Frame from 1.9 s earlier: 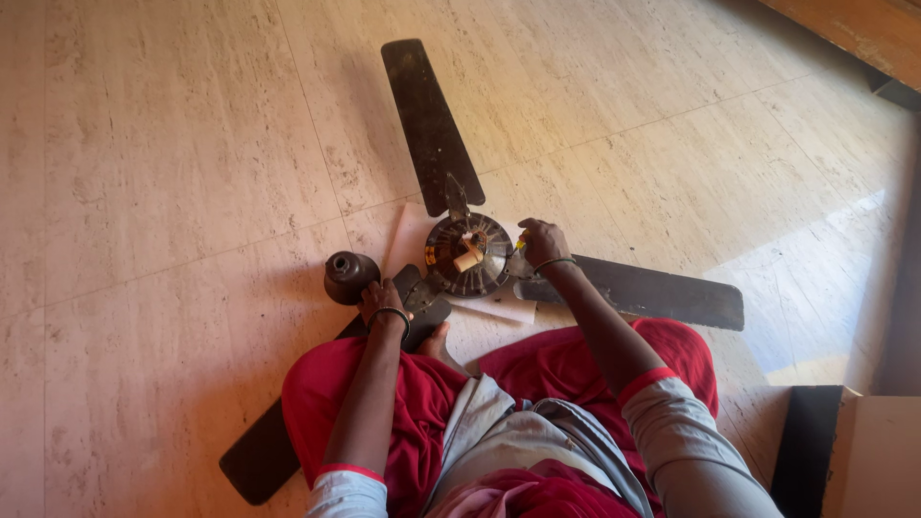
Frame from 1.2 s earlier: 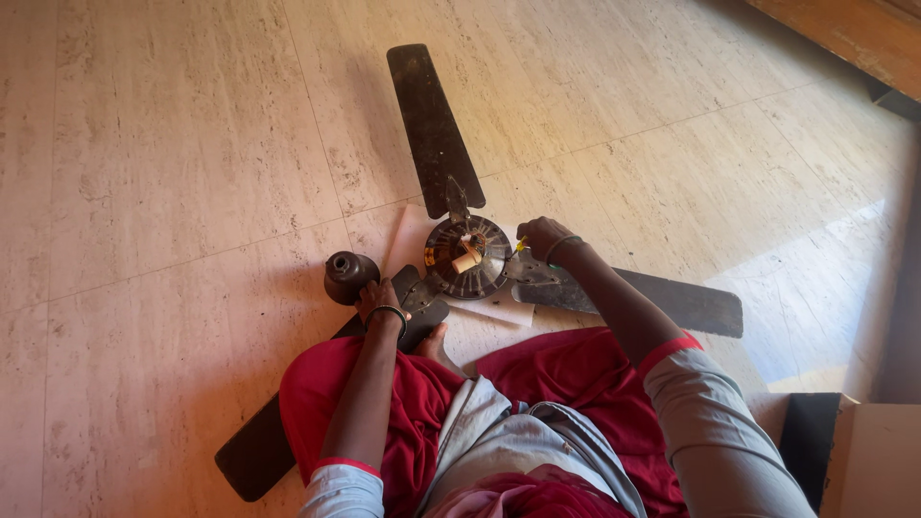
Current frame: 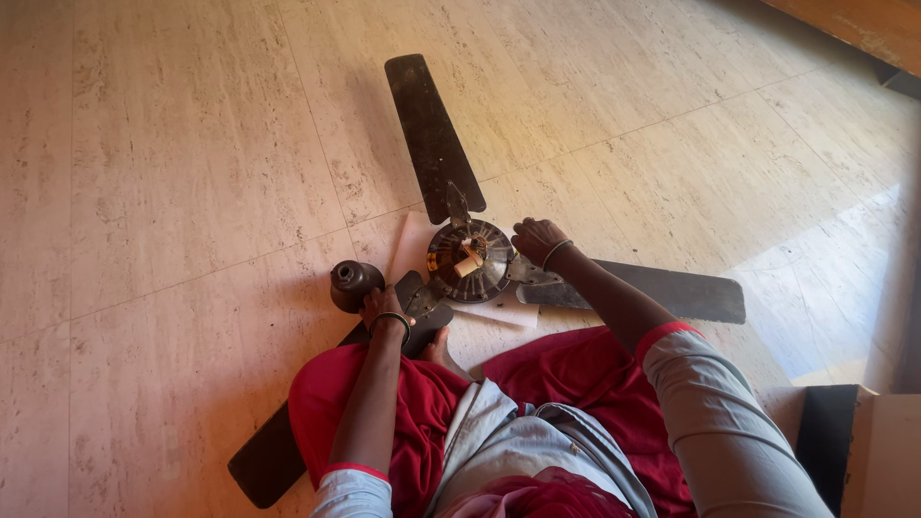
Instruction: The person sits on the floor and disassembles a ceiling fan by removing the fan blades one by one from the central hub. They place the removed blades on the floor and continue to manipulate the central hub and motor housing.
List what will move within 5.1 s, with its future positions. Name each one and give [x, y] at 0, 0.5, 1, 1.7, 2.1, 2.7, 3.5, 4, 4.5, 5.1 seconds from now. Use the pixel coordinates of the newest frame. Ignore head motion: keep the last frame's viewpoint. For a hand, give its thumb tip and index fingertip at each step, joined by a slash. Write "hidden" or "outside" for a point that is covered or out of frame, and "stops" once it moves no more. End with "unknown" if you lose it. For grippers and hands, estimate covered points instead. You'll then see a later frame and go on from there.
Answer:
dark fan blade: [636, 291] [627, 289] [625, 263] stops
right hand: [523, 245]/[524, 245] [512, 247]/[526, 241] [531, 251]/[525, 241] [531, 254]/[524, 239] [521, 242]/[517, 218] [524, 236]/[528, 223] [514, 239]/[520, 235] stops

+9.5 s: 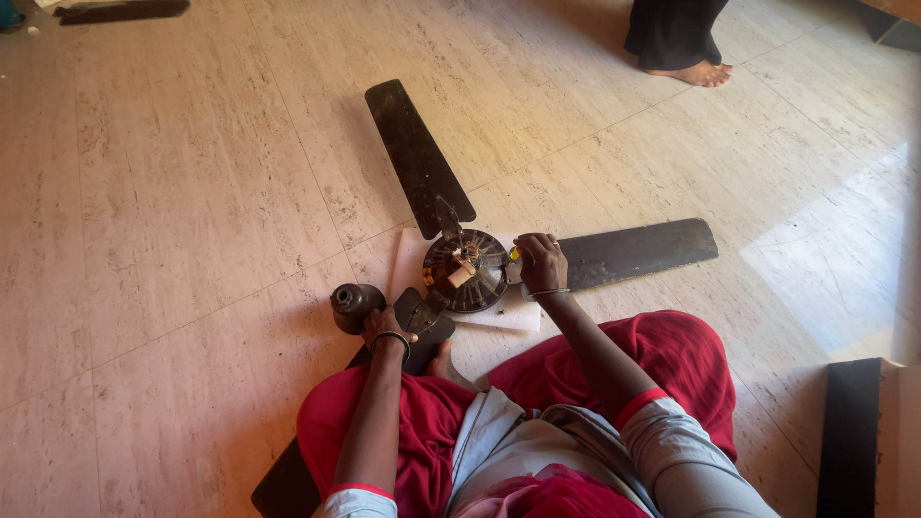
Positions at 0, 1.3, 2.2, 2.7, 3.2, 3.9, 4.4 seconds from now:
yellow-handled screwdriver: [514, 255] [511, 264] hidden hidden [557, 330] hidden hidden
right hand: [521, 246]/[517, 243] [513, 258]/[506, 252] [517, 263]/[521, 260] [511, 277]/[515, 278] [509, 315]/[514, 311] [556, 286]/[557, 285] [564, 291]/[565, 296]

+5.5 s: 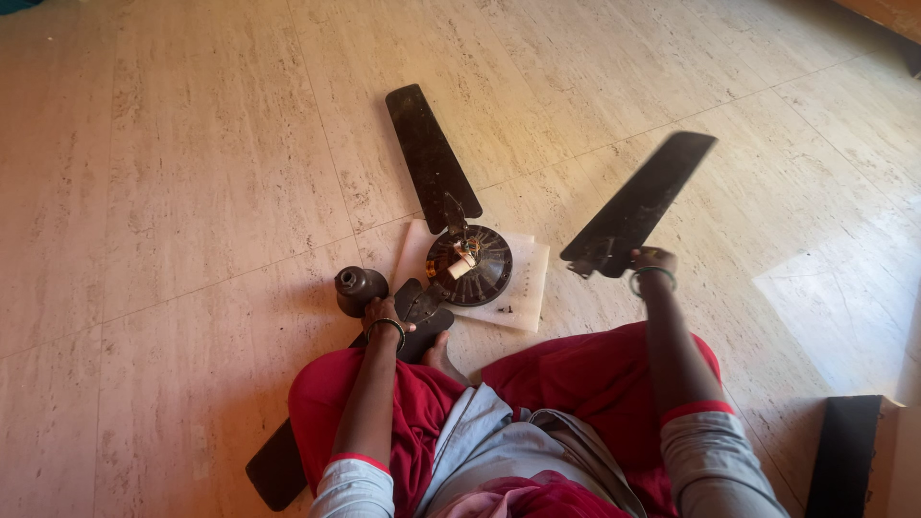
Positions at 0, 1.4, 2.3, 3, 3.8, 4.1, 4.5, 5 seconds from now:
dark fan blade: [638, 206] [617, 225] [628, 226] [630, 229] [627, 233] [624, 236] [608, 241] [602, 244]
dark bell-shaped fan canopy: [360, 289] [360, 289] [360, 289] [360, 289] [360, 289] [363, 292] [359, 287] [345, 271]
left hand: [412, 331]/[391, 300] [419, 360]/[401, 288] [411, 359]/[417, 287] [411, 359]/[415, 289] [410, 357]/[407, 290] [410, 335]/[389, 292] [405, 334]/[368, 306] [395, 328]/[359, 294]
right hand: [631, 245]/[633, 243] [625, 275]/[628, 276] [628, 280]/[636, 285] [643, 280]/[650, 286] [626, 283]/[637, 278] [620, 286]/[634, 282] [627, 285]/[632, 279] [627, 288]/[632, 284]

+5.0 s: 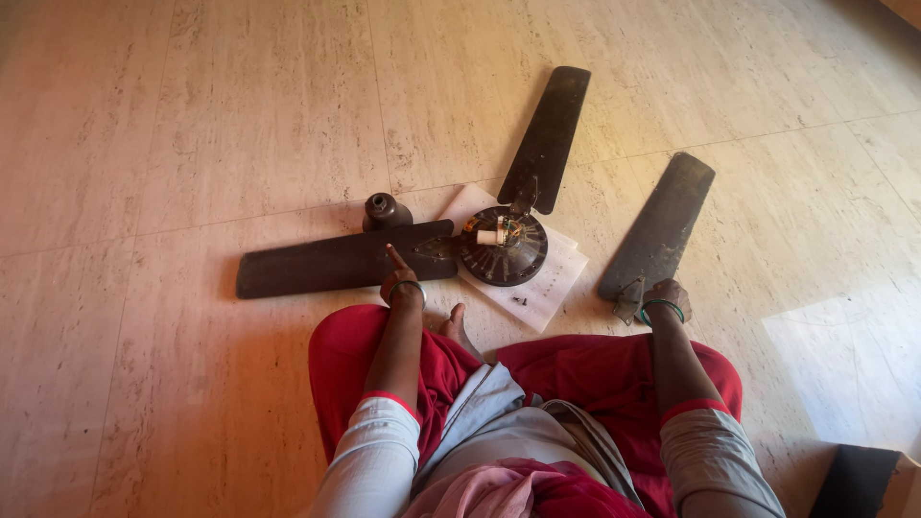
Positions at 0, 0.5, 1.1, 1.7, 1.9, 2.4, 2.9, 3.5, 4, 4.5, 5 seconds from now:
dark ceiling fan motor with attached blades: [502, 246] [503, 246] [546, 238] stops
dark fan blade: [659, 230] [687, 221] stops
yellow-handled screwdriver: hidden hidden hidden hidden hidden hidden hidden hidden [603, 359] [567, 336] [576, 329]
dark bell-shaped fan canopy: [386, 214] [427, 188] stops
white foam pad: [507, 258] [533, 240] stops
left hand: [411, 287]/[381, 247] [427, 298]/[407, 249] [495, 327]/[494, 288] [517, 365]/[526, 358] [544, 349]/[558, 331] [524, 335]/[532, 324] [537, 363]/[535, 354] [537, 372]/[535, 368] [537, 347]/[535, 339] [526, 345]/[534, 326] [555, 295]/[552, 292]
right hand: [650, 288]/[655, 285] [649, 290]/[656, 285] [743, 290]/[726, 265] outside [807, 321]/[804, 315] [570, 345]/[571, 338] [543, 379]/[542, 373] [553, 363]/[558, 359] [549, 359]/[559, 347] [568, 346]/[576, 340] [573, 339]/[581, 333]

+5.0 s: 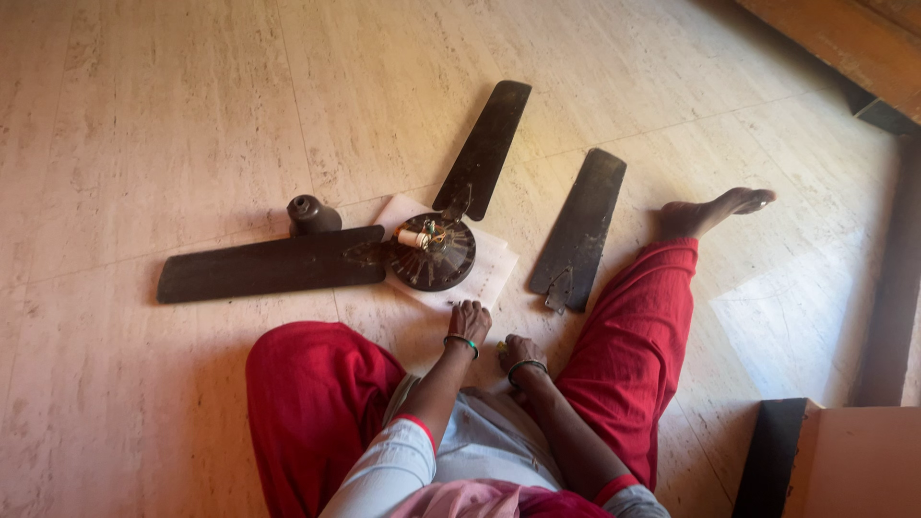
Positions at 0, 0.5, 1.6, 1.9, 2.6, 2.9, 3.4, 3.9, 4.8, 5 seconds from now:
yellow-handled screwdriver: [502, 347] [502, 346] [504, 346] [506, 345] [505, 353] [561, 309] [573, 334] [482, 268] [464, 262] [461, 262]
dark bell-shaped fan canopy: [311, 216] [311, 216] [311, 216] [333, 167] [419, 124] [422, 115] stops
white foam pad: [440, 262] [440, 262] [440, 262] [435, 260] [429, 281] stops
left hand: [479, 316]/[477, 313] [458, 330]/[459, 334] [461, 272]/[461, 257] [450, 286]/[457, 268] [423, 317]/[423, 286] [413, 321]/[420, 285] [410, 323]/[413, 283] stops
right hand: [500, 357]/[508, 350] [498, 355]/[508, 349] [499, 356]/[509, 351] [500, 353]/[510, 348] [501, 358]/[508, 351] [566, 317]/[567, 303] [586, 334]/[588, 330] [481, 274]/[483, 270] [463, 258]/[469, 254] [459, 257]/[463, 254]

